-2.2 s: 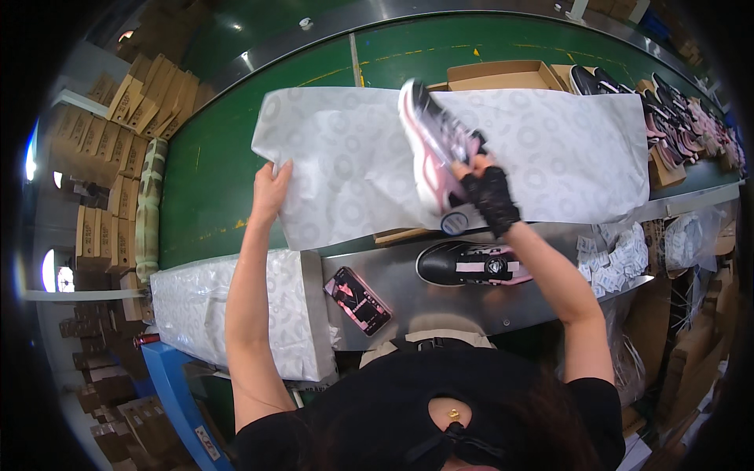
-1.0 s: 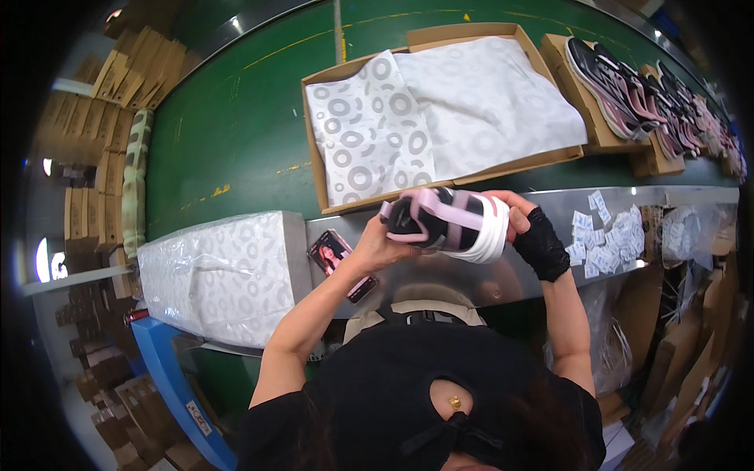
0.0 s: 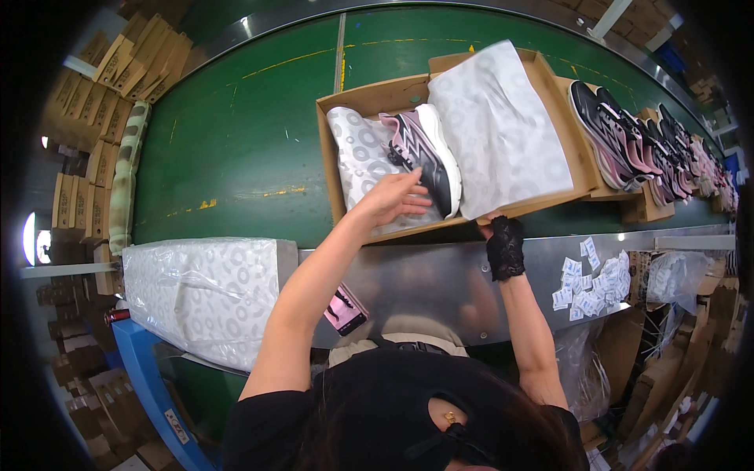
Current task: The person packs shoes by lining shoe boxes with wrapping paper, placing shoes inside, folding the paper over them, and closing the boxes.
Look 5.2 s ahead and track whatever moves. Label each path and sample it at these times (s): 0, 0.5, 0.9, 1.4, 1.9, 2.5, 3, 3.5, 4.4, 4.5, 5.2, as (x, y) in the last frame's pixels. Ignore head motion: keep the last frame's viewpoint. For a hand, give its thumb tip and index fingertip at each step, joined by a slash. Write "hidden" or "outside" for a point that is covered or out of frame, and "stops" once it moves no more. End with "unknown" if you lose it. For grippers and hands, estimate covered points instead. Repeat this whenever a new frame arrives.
brown cardboard shoe box: (448, 147) (387, 159) (395, 156) (353, 204) (187, 374) (237, 427) (233, 308) (245, 245) (233, 282) stops
black and pink sneaker: (424, 155) hidden hidden hidden hidden hidden hidden hidden (224, 275) (216, 282) (217, 354)
left hand: (416, 166)/(420, 178) (328, 180)/(339, 190) (327, 174)/(344, 180) (260, 239)/(298, 221) (203, 433)/(200, 406) (251, 454)/(251, 438) (242, 384)/(246, 363) (217, 397)/(223, 381) (229, 277)/(250, 275) (222, 287)/(242, 278) (268, 439)/(224, 413)
right hand: (477, 225)/(485, 210) (455, 220)/(434, 197) (472, 205)/(449, 171) (486, 212)/(473, 162) (499, 246)/(500, 220) (596, 167)/(588, 170) (324, 303)/(297, 289) (293, 229)/(291, 229) (264, 359)/(233, 357) (248, 343)/(212, 336) (241, 302)/(228, 280)

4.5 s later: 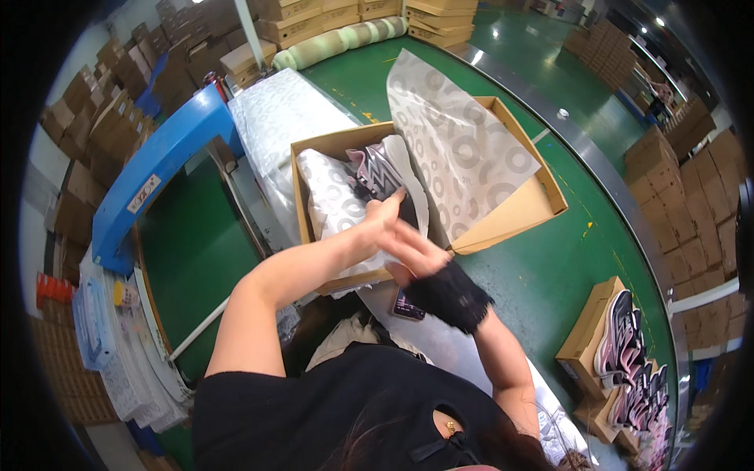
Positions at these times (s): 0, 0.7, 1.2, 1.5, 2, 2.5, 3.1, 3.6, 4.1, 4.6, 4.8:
brown cardboard shoe box: (422, 197) (422, 197) (422, 197) (422, 197) (429, 181) (368, 211) (361, 226) (201, 206) (179, 257) stops
black and pink sneaker: (391, 180) (405, 207) (431, 341) (407, 255) (392, 201) hidden hidden hidden hidden hidden hidden
black and pink sneaker: (615, 336) (615, 336) (615, 336) (615, 336) (615, 336) (615, 336) (615, 336) (615, 336) (616, 325) (527, 351) (468, 369)
black and pink sneaker: (634, 341) (634, 341) (634, 341) (634, 341) (634, 341) (634, 341) (634, 341) (634, 341) (621, 357) (571, 355) (520, 369)
left hand: (398, 188)/(398, 200) (347, 293)/(343, 237) (340, 358)/(367, 300) (334, 311)/(345, 265) (380, 199)/(390, 208) (298, 223)/(303, 216) (274, 219)/(298, 209) (190, 229)/(201, 227) (297, 224)/(301, 222) (515, 315)/(518, 299) (508, 362)/(518, 343)
right hand: (409, 229)/(407, 197) (471, 209)/(465, 193) (419, 276)/(413, 273) (434, 268)/(425, 286) (474, 240)/(479, 222) (338, 295)/(325, 275) (417, 269)/(436, 232) (561, 331)/(582, 319) (619, 337)/(628, 339) (531, 397)/(554, 391) (490, 414)/(505, 404)

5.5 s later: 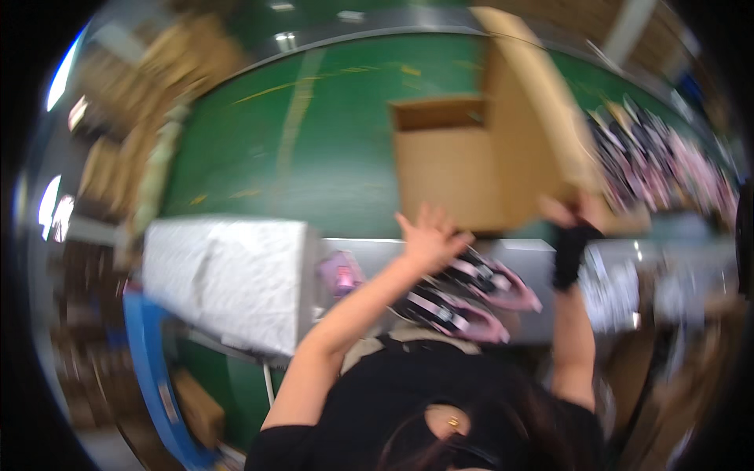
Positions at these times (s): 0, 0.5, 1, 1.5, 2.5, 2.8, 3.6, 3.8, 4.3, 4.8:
brown cardboard shoe box: (489, 153) (452, 188) (452, 188) (452, 188) (419, 174) (418, 171) stops
white patterned wrapping paper sheet: hidden hidden hidden hidden (216, 281) (224, 281) (281, 186) (351, 174) (482, 144) (482, 144)
black and pink sneaker: (450, 314) (450, 314) (450, 314) (450, 314) (450, 314) (450, 314) (450, 314) (450, 314) (450, 314) (414, 306)
black and pink sneaker: (489, 279) (469, 274) (463, 272) (443, 257) (455, 268) stops
small white desiccant packet: hidden hidden (561, 277) (510, 244) (373, 167) (373, 167) hidden hidden hidden hidden
left hand: (462, 236)/(453, 211) (482, 288)/(468, 269) (462, 262)/(458, 256) (424, 248)/(423, 246) (223, 280)/(225, 284) (258, 279)/(257, 281) (275, 81)/(279, 80) (409, 155)/(398, 105) (306, 152)/(289, 165) (323, 135)/(324, 136)
right hand: (530, 205)/(551, 174) (564, 272)/(571, 262) (557, 272)/(565, 273) (557, 252)/(559, 251) (426, 225)/(400, 214) (423, 225)/(397, 214) (333, 205)/(339, 190) (508, 121)/(512, 124) (613, 207)/(609, 215) (444, 332)/(446, 329)

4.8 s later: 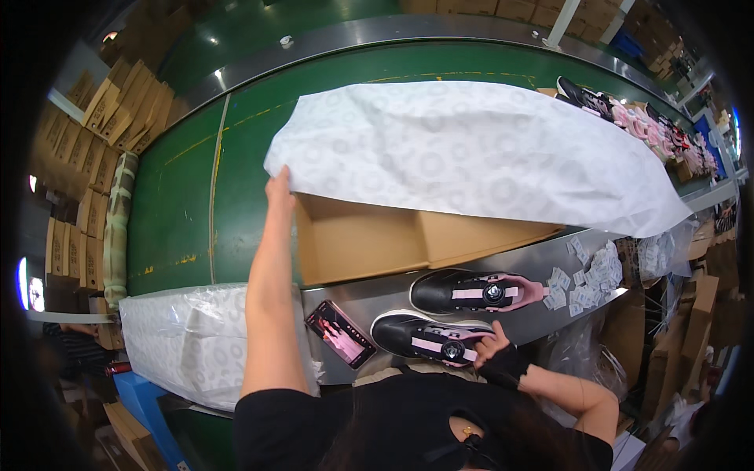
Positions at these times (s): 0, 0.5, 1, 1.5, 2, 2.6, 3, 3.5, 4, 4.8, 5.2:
brown cardboard shoe box: (418, 233) (418, 233) (418, 233) (418, 233) (418, 233) (402, 172) (347, 202) (309, 232) (210, 465) outside outside
brown cardboard shoe box: (576, 205) (576, 205) (576, 205) (576, 205) (576, 205) (576, 205) (576, 205) (576, 205) (576, 205) (492, 172) (450, 175)
white patterned wrapping paper sheet: (465, 153) (461, 170) (435, 178) (418, 189) (418, 189) (418, 189) hidden hidden hidden hidden hidden
black and pink sneaker: (434, 339) (382, 187) hidden hidden hidden hidden hidden hidden hidden hidden hidden
black and pink sneaker: (476, 292) (476, 292) (476, 292) (459, 300) (338, 249) (377, 192) hidden hidden hidden hidden hidden
black and pink sneaker: (516, 157) (516, 157) (516, 157) (516, 157) (516, 157) (516, 157) (516, 157) (516, 157) (495, 157) (451, 335) (451, 335)
black and pink sneaker: (549, 143) (549, 143) (549, 143) (549, 143) (549, 143) (549, 143) (549, 143) (549, 143) (531, 147) (470, 294) (460, 292)
left hand: (281, 172)/(280, 172) (268, 245)/(261, 237) (367, 236)/(362, 216) (415, 329)/(411, 289) (335, 300)/(296, 267) (358, 209)/(363, 210) (308, 239)/(310, 243) (235, 295)/(253, 278) outside/(219, 458) (462, 293)/(448, 268) (449, 263)/(431, 235)
right hand: (474, 357)/(475, 353) (379, 219)/(390, 215) (468, 244)/(477, 221) (455, 309)/(468, 296) (436, 330)/(441, 320) (433, 241)/(445, 218) (419, 246)/(401, 231) (458, 238)/(447, 208) (521, 187)/(530, 161) (465, 264)/(467, 244) (485, 242)/(503, 197)

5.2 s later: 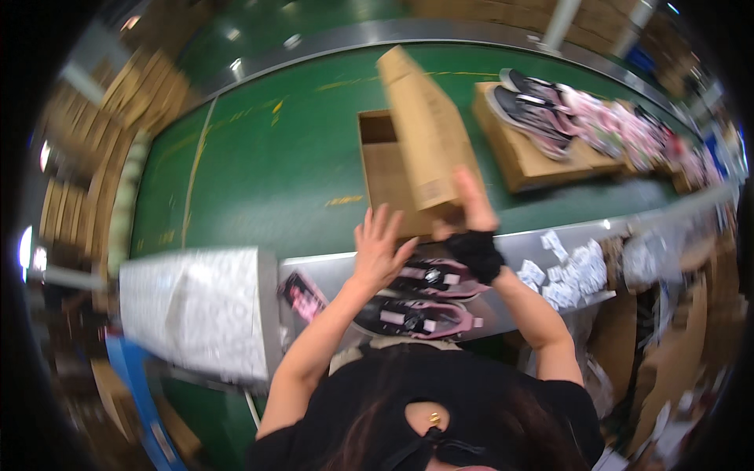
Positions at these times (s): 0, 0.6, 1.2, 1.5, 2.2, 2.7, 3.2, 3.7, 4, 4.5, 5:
brown cardboard shoe box: (418, 159) (381, 164) stops
white patterned wrapping paper sheet: hidden hidden (170, 320) (197, 226) (374, 154) (436, 176) (473, 162) (387, 155) (387, 158) (413, 176) (409, 178)
black and pink sneaker: (415, 318) (415, 318) (415, 318) (415, 318) (415, 318) (415, 318) (384, 313) (355, 181) hidden hidden hidden
small white desiccant packet: hidden hidden (504, 210) (315, 227) hidden hidden hidden hidden hidden hidden hidden
left hand: (413, 243)/(398, 214) (246, 288)/(238, 281) (135, 321)/(141, 323) (157, 189)/(176, 185) (431, 218)/(434, 162) (281, 204)/(264, 208) (311, 192)/(309, 210) (258, 156)/(270, 173) (331, 162)/(338, 161) (349, 191)/(346, 186) (350, 170)/(343, 150)
right hand: (444, 221)/(461, 176) (523, 278)/(538, 258) (500, 207)/(506, 189) (342, 294)/(322, 194) (537, 130)/(547, 124) (611, 192)/(606, 193) (421, 333)/(434, 328) (357, 202)/(368, 203) (390, 198)/(403, 163) (458, 307)/(468, 292) (445, 308)/(450, 291)

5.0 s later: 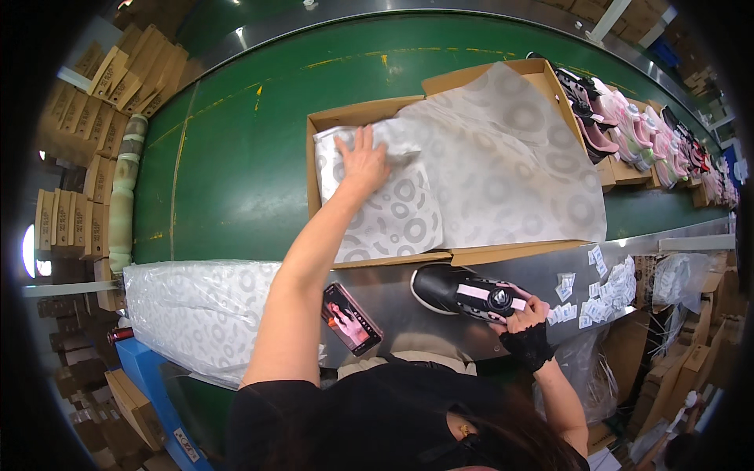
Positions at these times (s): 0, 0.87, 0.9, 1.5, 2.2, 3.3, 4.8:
brown cardboard shoe box: (448, 171) (448, 171) (448, 171) (383, 154) (359, 192) (240, 444) hidden
white patterned wrapping paper sheet: (459, 171) (445, 182) (445, 182) hidden hidden hidden hidden
black and pink sneaker: (475, 297) (357, 172) (355, 171) hidden hidden hidden hidden
black and pink sneaker: hidden hidden hidden (538, 124) (538, 124) (518, 197) (474, 335)
black and pink sneaker: hidden hidden hidden (553, 90) (553, 90) (550, 146) (487, 294)
left hand: (392, 159)/(385, 134) (349, 198)/(343, 197) (353, 188)/(353, 195) (276, 169)/(295, 164) (280, 206)/(310, 197) (211, 411)/(213, 402) (429, 265)/(416, 253)
right hand: (496, 323)/(503, 308) (458, 306)/(459, 294) (458, 305)/(458, 293) (445, 231)/(443, 200) (475, 185)/(460, 152) (565, 220)/(576, 205) (563, 277)/(572, 267)

